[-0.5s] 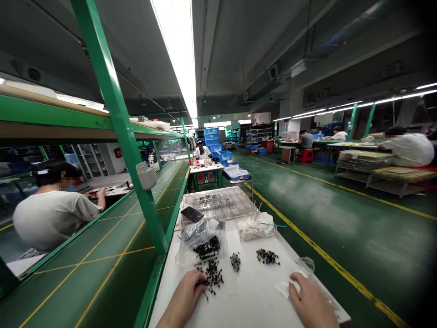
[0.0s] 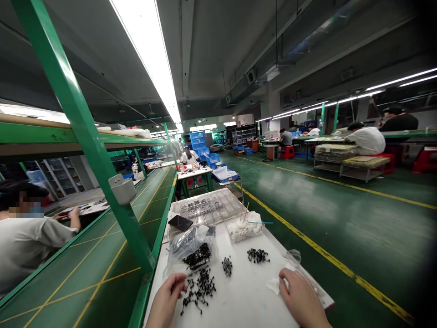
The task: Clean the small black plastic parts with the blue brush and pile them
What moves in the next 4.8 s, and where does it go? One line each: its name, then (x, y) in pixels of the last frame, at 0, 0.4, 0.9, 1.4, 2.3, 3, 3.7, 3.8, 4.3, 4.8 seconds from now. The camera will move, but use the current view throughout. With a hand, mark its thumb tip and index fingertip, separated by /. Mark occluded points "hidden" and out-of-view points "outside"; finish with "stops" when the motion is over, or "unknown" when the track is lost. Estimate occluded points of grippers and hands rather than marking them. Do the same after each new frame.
small black plastic stem part: hidden (204, 270) (215, 252) (213, 257) (218, 258) stops
left hand: (189, 278)/(186, 279) (203, 270)/(203, 271) (213, 248)/(214, 252) (212, 254)/(212, 257) (216, 257)/(211, 258) (221, 261)/(220, 257) stops
right hand: (283, 279)/(281, 282) (280, 280)/(278, 273) (220, 256)/(217, 252) (223, 265)/(221, 259) (222, 262)/(220, 258) (224, 261)/(219, 259) (224, 260)/(218, 255) (224, 256)/(220, 253) (268, 213)/(273, 210) unknown

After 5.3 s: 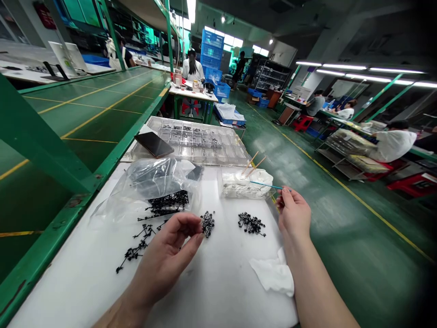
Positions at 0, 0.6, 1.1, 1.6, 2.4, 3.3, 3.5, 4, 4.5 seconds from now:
thin blue brush: (268, 185) (262, 196) (237, 213) (237, 213) (238, 214) (264, 188) (266, 188) (249, 194) (249, 194)
small black plastic stem part: (203, 230) (199, 226) (196, 222) (198, 223) (197, 223) (198, 219) stops
left hand: (200, 232)/(199, 226) (195, 228)/(193, 224) (194, 226)/(185, 214) (196, 228)/(188, 216) (195, 228)/(188, 217) (195, 224)/(187, 215) (194, 222)/(185, 212) stops
right hand: (284, 186)/(284, 188) (292, 195)/(291, 196) (268, 204)/(267, 209) (268, 205)/(267, 208) (269, 206)/(268, 208) (283, 189)/(284, 194) (285, 190)/(287, 194) (217, 228)/(213, 229) (216, 228)/(216, 229)

